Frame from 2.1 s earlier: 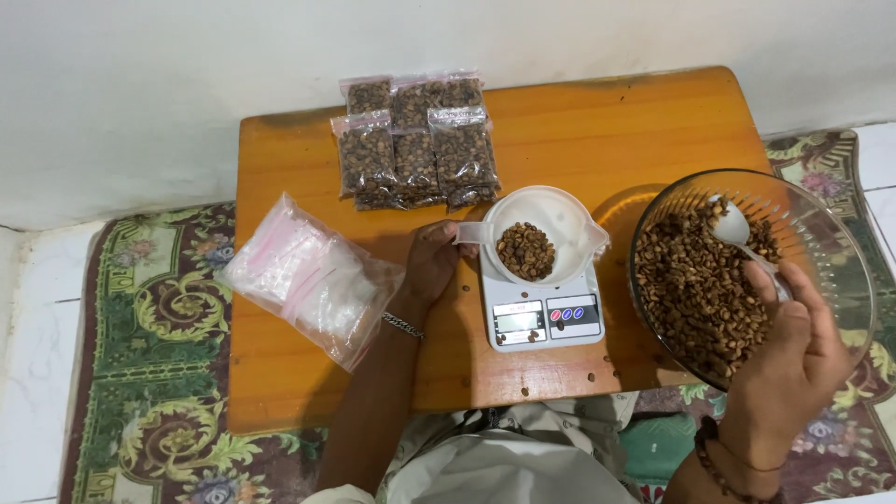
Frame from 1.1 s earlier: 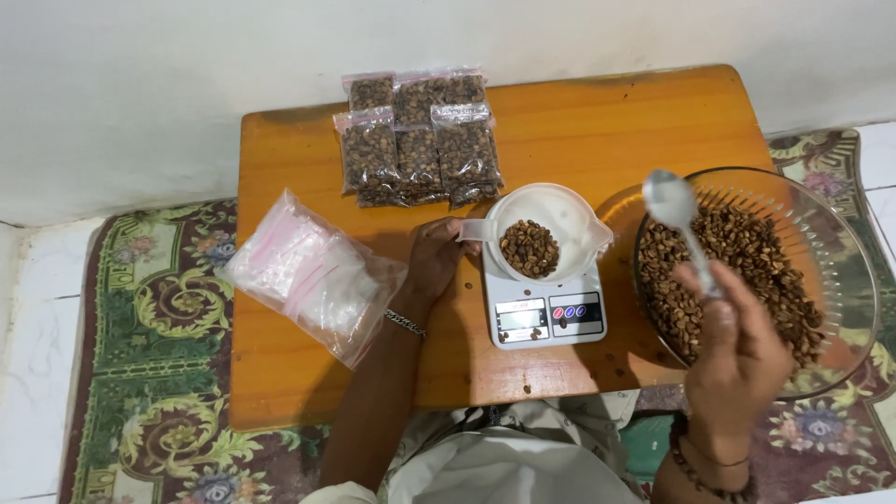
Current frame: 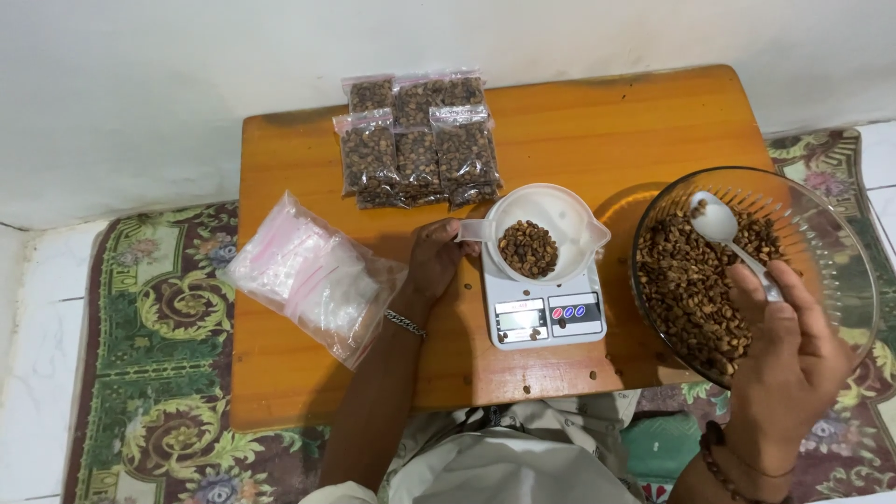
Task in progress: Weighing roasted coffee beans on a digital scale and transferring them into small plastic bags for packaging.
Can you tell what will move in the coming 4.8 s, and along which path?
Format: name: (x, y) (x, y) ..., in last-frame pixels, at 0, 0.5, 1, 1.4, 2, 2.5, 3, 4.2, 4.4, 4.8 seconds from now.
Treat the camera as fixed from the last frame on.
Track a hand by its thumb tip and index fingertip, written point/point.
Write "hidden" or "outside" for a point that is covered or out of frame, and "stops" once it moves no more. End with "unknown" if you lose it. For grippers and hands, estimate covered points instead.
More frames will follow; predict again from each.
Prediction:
metal spoon: (732, 245) (616, 246) (704, 248) (697, 257) (730, 246) (654, 236) (663, 223) (725, 247) (726, 246) (709, 236)
right hand: (783, 302)/(780, 268) (667, 311)/(655, 274) (710, 280)/(724, 249) (736, 292)/(729, 258) (785, 301)/(776, 270) (704, 305)/(694, 270) (687, 301)/(682, 268) (770, 295)/(766, 263) (769, 294)/(767, 263) (762, 302)/(756, 269)

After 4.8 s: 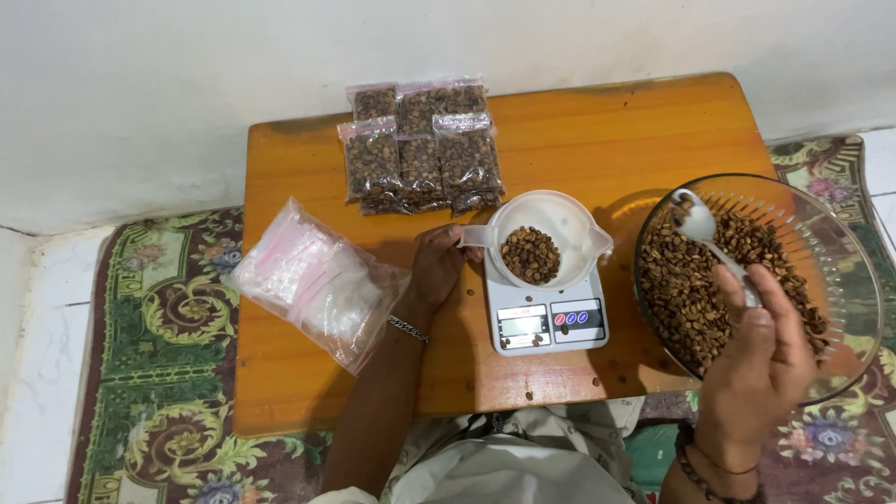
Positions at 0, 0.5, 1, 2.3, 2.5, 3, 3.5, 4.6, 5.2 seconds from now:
metal spoon: (710, 244) (594, 247) (653, 239) (720, 261) (722, 258) (663, 251) (655, 241) (735, 256) (653, 247)
right hand: (763, 309)/(756, 277) (631, 311)/(624, 269) (683, 303)/(677, 274) (767, 303)/(756, 273) (772, 306)/(761, 274) (714, 313)/(704, 280) (686, 317)/(684, 277) (785, 308)/(779, 277) (702, 321)/(700, 284)

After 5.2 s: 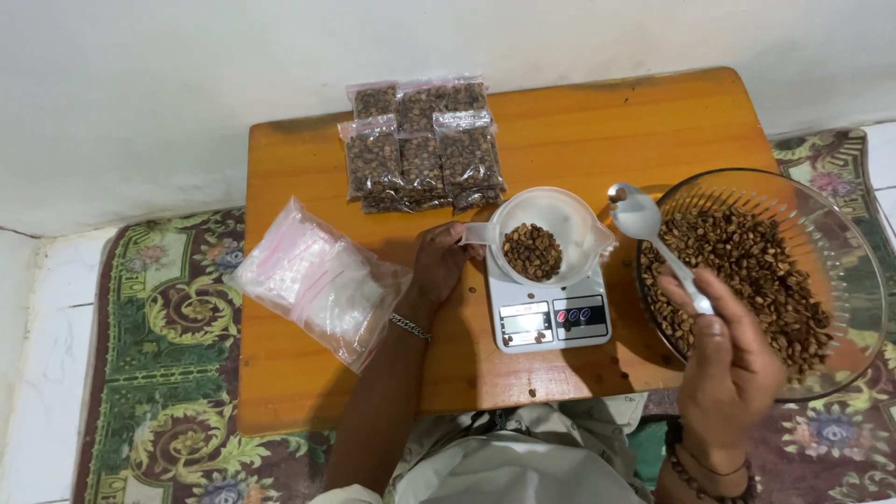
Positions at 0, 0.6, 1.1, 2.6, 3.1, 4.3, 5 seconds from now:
metal spoon: (655, 242) (731, 254) (710, 256) (702, 236) (700, 258) (649, 242) (701, 254)
right hand: (705, 316)/(702, 279) (743, 286)/(752, 258) (756, 290)/(749, 259) (732, 290)/(730, 255) (724, 293)/(729, 260) (677, 318)/(670, 287) (739, 302)/(735, 261)

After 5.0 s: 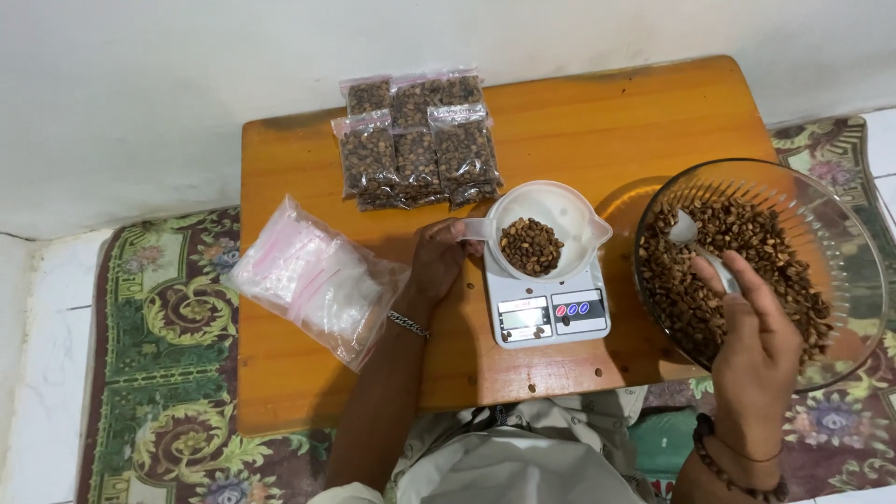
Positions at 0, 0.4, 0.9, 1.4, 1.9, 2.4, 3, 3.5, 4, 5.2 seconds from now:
metal spoon: (699, 246) (728, 237) (637, 240) (707, 227) (696, 248) (726, 241) (605, 256) (698, 262) (727, 250) (722, 245)
left hand: (465, 227)/(476, 238) (464, 225)/(476, 239) (464, 225)/(475, 239) (464, 226)/(475, 239) (465, 226)/(474, 241) (455, 220)/(472, 241) (361, 207)/(400, 196) (391, 320)/(389, 292) (373, 314)/(366, 286) (364, 323)/(357, 289)
right hand: (738, 294)/(733, 252) (775, 299)/(775, 257) (688, 307)/(676, 276) (735, 291)/(735, 253) (728, 290)/(718, 256) (779, 303)/(773, 262) (652, 329)/(632, 289) (729, 299)/(720, 267) (791, 311)/(779, 274) (770, 293)/(766, 256)

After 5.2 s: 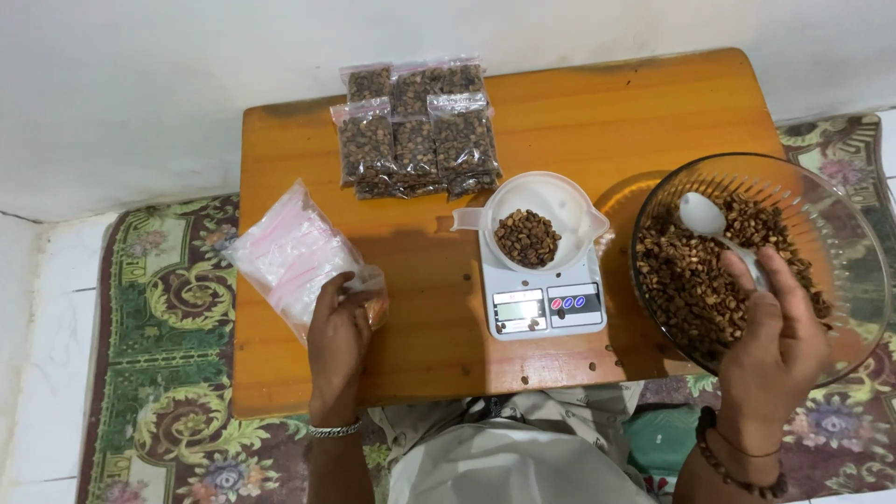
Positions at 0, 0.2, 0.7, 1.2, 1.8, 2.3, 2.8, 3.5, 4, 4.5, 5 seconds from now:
metal spoon: (721, 238) (726, 235) (614, 241) (686, 258) (729, 243) (624, 248) (703, 256) (724, 244) (612, 242) (716, 265) (721, 238)
pack of empty zip bags: (301, 260) (295, 257) (289, 253) (287, 254) (327, 256) (321, 255) (324, 251) (335, 259) stops
left hand: (359, 309)/(353, 276) (356, 311)/(381, 303) (338, 297)/(351, 294) (335, 291)/(338, 293) (365, 303)/(370, 297) (357, 302)/(358, 296) (339, 283)/(345, 282) (313, 291)/(313, 282) (321, 290)/(325, 284) (329, 287)/(333, 284) (332, 288)/(333, 282)
right hand: (767, 288)/(765, 250) (780, 297)/(780, 258) (666, 313)/(651, 283) (702, 290)/(698, 255) (787, 305)/(781, 268) (675, 324)/(663, 284) (730, 296)/(731, 259) (786, 309)/(783, 266) (667, 316)/(651, 272) (723, 298)/(728, 264) (776, 298)/(774, 255)

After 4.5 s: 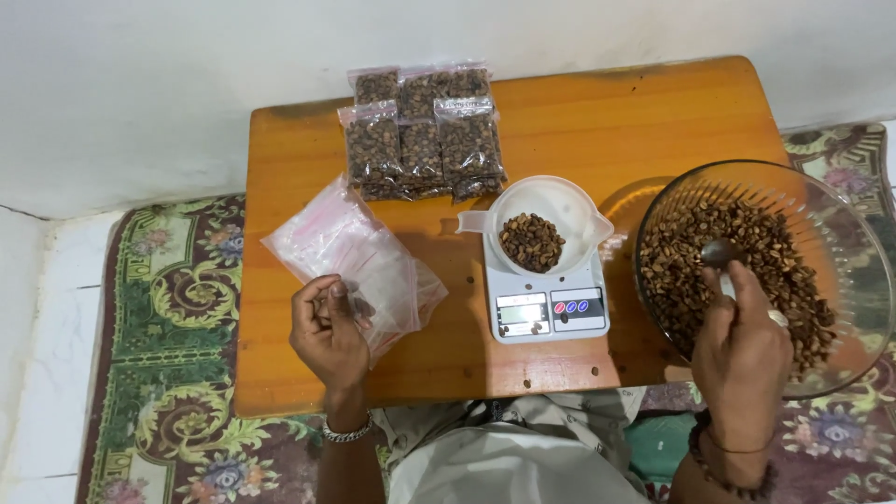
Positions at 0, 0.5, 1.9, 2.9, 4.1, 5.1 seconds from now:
metal spoon: (721, 266) (728, 239) (683, 261) (671, 263) stops
small clear zip bag: (385, 295) (387, 296) (452, 310) (515, 302) (538, 318) (507, 322)
left hand: (334, 286)/(338, 283) (338, 287)/(339, 281) (415, 278)/(423, 276) (442, 298)/(447, 300) (527, 326)/(534, 332) (479, 320)/(484, 320)
right hand: (728, 299)/(733, 265) (782, 299)/(780, 256) (677, 278)/(727, 249) (552, 309)/(539, 318) (573, 308)/(564, 322) (562, 194)/(555, 196)

